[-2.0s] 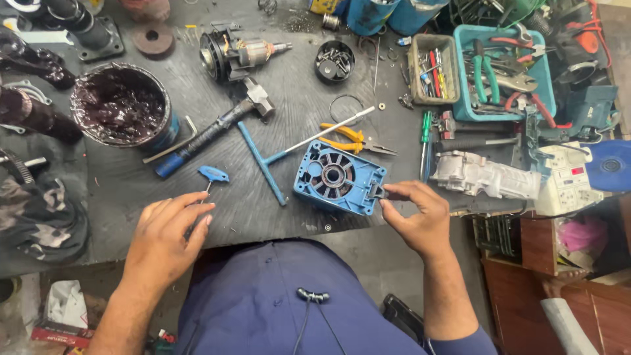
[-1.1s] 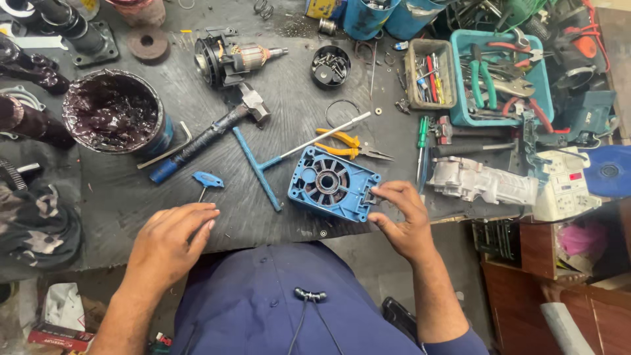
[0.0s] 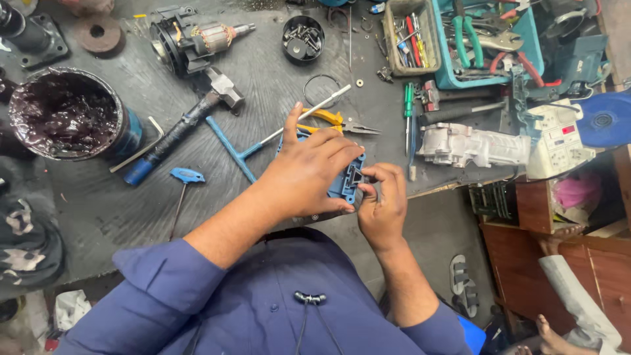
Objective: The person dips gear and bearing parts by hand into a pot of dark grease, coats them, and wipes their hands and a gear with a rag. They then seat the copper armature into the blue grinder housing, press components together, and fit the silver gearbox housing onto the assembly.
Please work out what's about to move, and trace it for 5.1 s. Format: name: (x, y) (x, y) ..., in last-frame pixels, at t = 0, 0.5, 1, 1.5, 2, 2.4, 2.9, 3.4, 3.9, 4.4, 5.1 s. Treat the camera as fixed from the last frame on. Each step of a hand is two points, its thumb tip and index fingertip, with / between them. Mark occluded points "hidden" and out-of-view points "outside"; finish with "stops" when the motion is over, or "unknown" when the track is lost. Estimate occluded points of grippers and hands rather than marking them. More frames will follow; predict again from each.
blue plastic motor housing: (340, 177) (341, 178) (339, 179) (339, 175) (337, 172) (338, 174) (269, 164) (258, 173) (298, 193) (290, 199) (299, 184)
stator with white-taped coils: hidden hidden hidden hidden hidden hidden hidden hidden (341, 190) (321, 203) (304, 183)
left hand: (345, 211)/(358, 151) (353, 209)/(362, 162) (350, 210)/(357, 160) (351, 210)/(361, 135) (348, 210)/(358, 135) (347, 211)/(361, 136) (252, 208)/(240, 105) (230, 222)/(208, 125) (263, 207)/(255, 163) (242, 194)/(235, 180) (281, 235)/(281, 193)
right hand: (365, 181)/(368, 172) (385, 167)/(356, 165) (360, 166)/(352, 176) (366, 170)/(339, 156) (359, 167)/(349, 173) (366, 165)/(347, 175) (333, 212)/(356, 166) (286, 205)/(284, 132) (329, 224)/(324, 153) (312, 232)/(308, 163) (313, 199)/(328, 148)

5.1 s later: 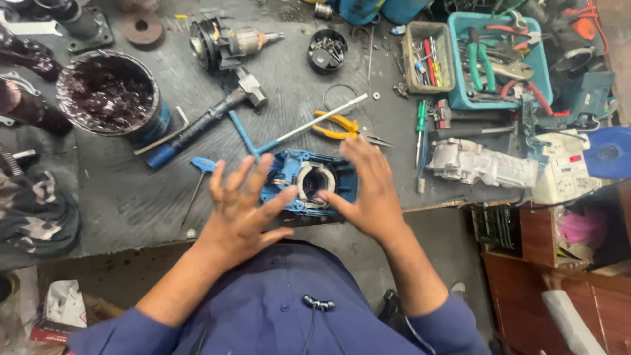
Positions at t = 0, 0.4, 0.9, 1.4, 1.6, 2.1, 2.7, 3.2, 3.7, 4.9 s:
blue plastic motor housing: (311, 183) (310, 188) (306, 187) (333, 189) (314, 182) (321, 182) (318, 183) stops
stator with white-taped coils: (315, 183) (314, 187) (312, 186) (332, 196) (309, 187) (314, 186) (310, 188) (309, 186) (311, 193) (310, 192)
left hand: (288, 233)/(294, 189) (284, 222)/(298, 199) (282, 218)/(267, 176) (302, 183)/(306, 159) (286, 163)/(287, 142) (289, 187)/(282, 180) (292, 201)/(289, 193) (279, 195)/(273, 190) (283, 205)/(278, 194) (301, 212)/(288, 177)
right hand: (322, 201)/(342, 152) (334, 185)/(337, 163) (345, 160)/(341, 145) (361, 218)/(364, 196) (322, 241)/(334, 211) (341, 225)/(347, 214) (327, 223)/(332, 215) (330, 209)/(339, 204) (333, 229)/(342, 202) (338, 218)/(341, 209)

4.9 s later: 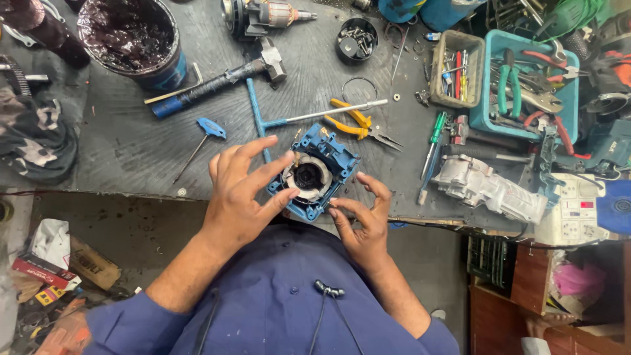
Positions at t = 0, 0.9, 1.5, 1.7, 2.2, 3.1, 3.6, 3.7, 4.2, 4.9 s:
left hand: (293, 193)/(287, 155) (294, 185)/(291, 155) (312, 212)/(307, 203) (286, 156)/(286, 144) (293, 148)/(294, 138) (303, 161)/(301, 143) (292, 160)/(322, 134) (293, 159)/(326, 131) (302, 165)/(305, 158) (317, 197)/(317, 176)
right hand: (330, 211)/(335, 201) (324, 218)/(329, 191) (315, 204)/(322, 196) (317, 218)/(333, 181) (320, 157)/(326, 134) (341, 167)/(340, 150) (332, 213)/(334, 196) (327, 211)/(326, 199) (316, 204)/(324, 188) (319, 193)/(310, 173)

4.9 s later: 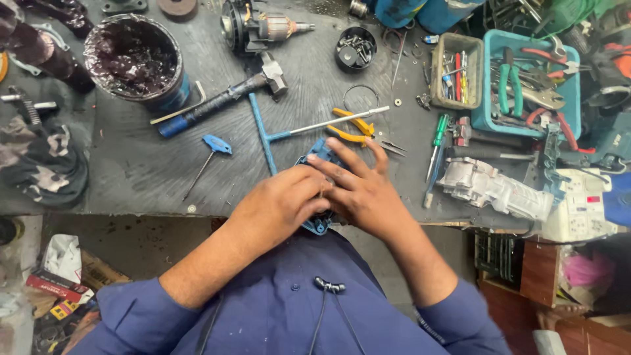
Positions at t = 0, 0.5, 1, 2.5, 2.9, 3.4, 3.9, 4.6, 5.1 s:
blue plastic motor housing: (315, 187) (316, 191) (308, 189) (284, 175) (292, 175) (304, 183) (312, 148) (307, 137) (313, 143)
stator with white-taped coils: hidden hidden (313, 189) (310, 188) (305, 189) (312, 190) (321, 160) (319, 149) (324, 160)
hammer with black and blue handle: (224, 99) (224, 99) (224, 99) (224, 99) (247, 89) (243, 110) (207, 224) (199, 206) (140, 266)
left hand: (325, 208)/(323, 188) (324, 200)/(333, 190) (258, 172)/(255, 155) (277, 212)/(302, 142) (241, 129)/(239, 92) (243, 120)/(227, 120) (204, 245)/(200, 214) (188, 232)/(184, 208) (182, 233)/(176, 214)
right hand: (325, 203)/(316, 183) (329, 204)/(319, 198) (326, 200)/(316, 198) (309, 192)/(315, 173) (302, 195)/(301, 181) (317, 195)/(318, 193) (317, 172)/(320, 168) (311, 163)/(314, 163) (328, 166)/(327, 169)

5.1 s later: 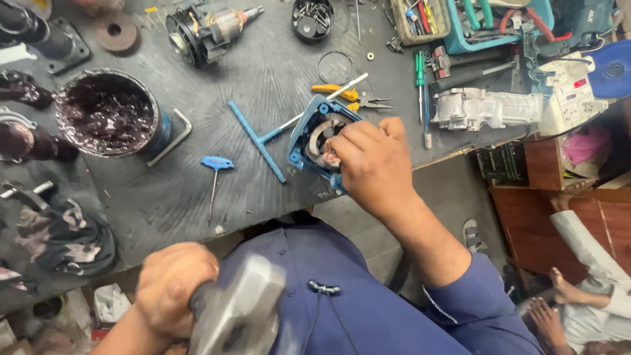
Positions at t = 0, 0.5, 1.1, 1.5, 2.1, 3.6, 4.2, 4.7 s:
blue plastic motor housing: (320, 138) (321, 151) (327, 161) (373, 192) (373, 192) (373, 192) (369, 168) (335, 174)
stator with white-taped coils: (326, 142) (326, 151) (331, 157) (329, 151) (338, 128) (281, 71) stops
hammer with black and blue handle: (212, 301) (230, 231) (206, 259) (219, 212) (230, 184) (232, 169) stops
left hand: (230, 257)/(218, 243) (231, 233)/(214, 221) (218, 264)/(203, 248) (227, 225)/(210, 216) (236, 195)/(217, 189) (306, 202)/(304, 187) (259, 211)/(264, 196) (244, 220)/(251, 207)
right hand: (333, 147)/(333, 150) (325, 164)/(332, 166) (325, 171)/(331, 169) (331, 157)/(336, 160) (350, 112)/(352, 116) (430, 177)/(422, 145) (344, 193)/(417, 181) (341, 203)/(398, 170)

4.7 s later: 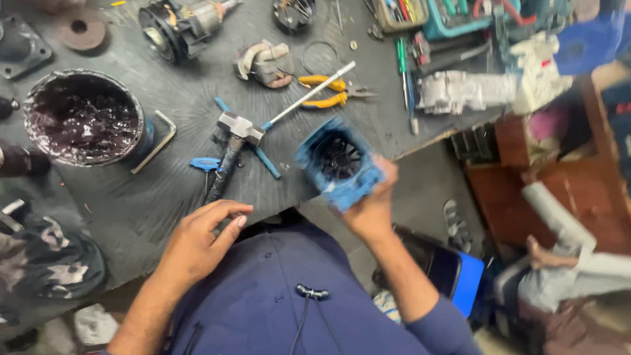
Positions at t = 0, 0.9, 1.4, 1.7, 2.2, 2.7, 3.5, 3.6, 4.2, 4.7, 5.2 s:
blue plastic motor housing: (341, 165) (352, 152) (393, 125) (356, 146) (340, 170) (345, 140) (360, 125) stops
copper armature with black fan end: (185, 24) (185, 24) (185, 24) (185, 24) (185, 28) (196, 37) (330, 213) (311, 222) (268, 276) (270, 258) (206, 56)
left hand: (242, 221)/(247, 207) (252, 220)/(255, 208) (253, 220)/(239, 190) (258, 165)/(199, 92) (195, 68)/(172, 7) (199, 81)/(165, 32) (334, 262)/(369, 286) (316, 272)/(341, 303) (256, 298)/outside (259, 269)/(234, 326) (224, 84)/outside
right hand: (336, 194)/(390, 157) (338, 190)/(386, 147) (378, 160)/(432, 119) (359, 184)/(381, 115) (348, 202)/(375, 132) (356, 171)/(388, 107) (341, 236)/(343, 162) (328, 238)/(333, 177) (327, 293)/(337, 261) (360, 289)/(374, 245) (407, 163)/(427, 143)

